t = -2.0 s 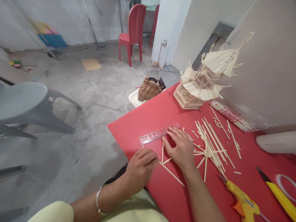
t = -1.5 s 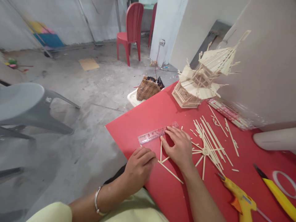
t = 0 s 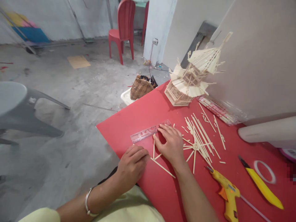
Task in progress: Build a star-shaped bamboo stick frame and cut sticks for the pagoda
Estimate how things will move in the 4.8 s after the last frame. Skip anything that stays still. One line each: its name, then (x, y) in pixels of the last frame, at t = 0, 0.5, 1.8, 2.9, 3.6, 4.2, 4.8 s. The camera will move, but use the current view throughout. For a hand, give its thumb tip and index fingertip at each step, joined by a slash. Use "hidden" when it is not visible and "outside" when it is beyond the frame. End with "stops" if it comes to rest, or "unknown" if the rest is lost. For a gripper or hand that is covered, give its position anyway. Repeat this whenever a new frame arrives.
right hand: (156, 135)/(157, 129) (156, 135)/(157, 130) (156, 135)/(158, 130) (156, 135)/(157, 130) (156, 135)/(157, 130) (157, 134)/(158, 129) (162, 170)/(159, 163)

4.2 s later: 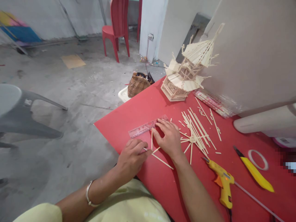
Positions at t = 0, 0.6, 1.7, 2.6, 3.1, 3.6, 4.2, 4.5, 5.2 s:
partial four-spoke bamboo frame: (152, 154) (152, 154) (154, 160) (153, 157) (152, 156) stops
left hand: (145, 152)/(154, 152) (146, 153)/(154, 151) (142, 176)/(148, 172) (136, 158)/(142, 153) (136, 163)/(141, 151) (135, 169)/(141, 150) (135, 166)/(141, 149) stops
right hand: (154, 129)/(155, 124) (159, 163)/(157, 157) (170, 155)/(163, 152) (152, 160)/(152, 147) (150, 159)/(150, 146) stops

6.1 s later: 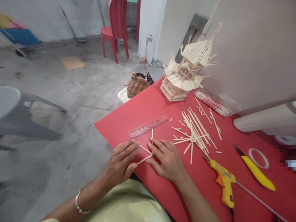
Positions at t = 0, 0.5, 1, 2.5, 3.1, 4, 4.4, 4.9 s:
partial four-spoke bamboo frame: (153, 154) (153, 155) (152, 155) (154, 162) (156, 163) (152, 155) stops
left hand: (136, 164)/(140, 149) (136, 165)/(141, 149) (136, 165)/(141, 150) (142, 201)/(148, 179) (146, 195)/(149, 180) (141, 167)/(144, 157) (140, 165)/(144, 155) (140, 163)/(143, 154)
right hand: (148, 159)/(149, 145) (148, 159)/(148, 145) (147, 159)/(149, 145) (158, 160)/(156, 151) (158, 156)/(155, 150) (152, 146)/(150, 140) stops

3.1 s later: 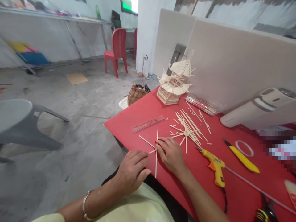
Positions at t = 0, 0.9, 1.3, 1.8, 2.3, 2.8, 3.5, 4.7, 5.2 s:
partial four-spoke bamboo frame: (156, 149) (152, 144) (152, 143) (152, 143) (152, 143) (151, 143) (153, 143) (159, 139) (175, 130)
clear plastic ruler: (149, 123) (149, 123) (149, 123) (149, 123) (149, 123) (149, 123) (149, 123) (151, 110) (154, 108)
left hand: (150, 170)/(152, 162) (145, 153)/(147, 147) (144, 152)/(146, 145) (143, 151)/(145, 145) (142, 151)/(145, 144) (141, 150)/(145, 144) (139, 143)/(141, 145) (143, 112)/(146, 113) (152, 109)/(150, 109)
right hand: (158, 145)/(156, 142) (152, 138)/(150, 134) (152, 138)/(150, 134) (152, 138)/(150, 135) (151, 138)/(150, 135) (152, 138)/(150, 135) (152, 157)/(158, 163) (171, 152)/(169, 155) (194, 141)/(192, 142)

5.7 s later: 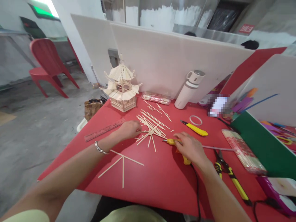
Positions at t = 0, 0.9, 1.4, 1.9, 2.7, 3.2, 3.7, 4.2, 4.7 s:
six-spoke bamboo star with hub: (151, 132) (147, 112) (148, 118) (147, 117) (156, 114) (153, 121) (153, 121) (151, 126) (149, 129)
left hand: (139, 131)/(139, 133) (136, 108)/(138, 108) (138, 122)/(137, 126) (138, 123)/(140, 122) (116, 112)/(117, 116) (144, 124)/(141, 130) (146, 124)/(142, 129) (142, 128)/(141, 131) (137, 134)/(143, 134)
right hand: (178, 141)/(175, 137) (155, 112)/(156, 113) (156, 123)/(155, 124) (157, 122)/(153, 123) (166, 123)/(163, 121) (160, 128)/(159, 126) (160, 126)/(156, 125) (155, 129)/(154, 129) (156, 134)/(152, 133)

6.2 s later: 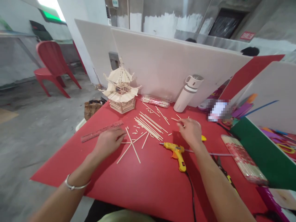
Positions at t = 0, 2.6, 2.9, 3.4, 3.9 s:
partial four-spoke bamboo frame: (132, 142) hidden (115, 157) stops
single bamboo stick: (140, 137) (126, 151) (123, 150) (119, 147) (119, 147)
single bamboo stick: (145, 141) (135, 146) (135, 145) (133, 135) (142, 118)
right hand: (178, 124)/(177, 123) (134, 149)/(138, 150) (134, 148)/(138, 150) (129, 141)/(133, 140) (141, 122)/(142, 122)

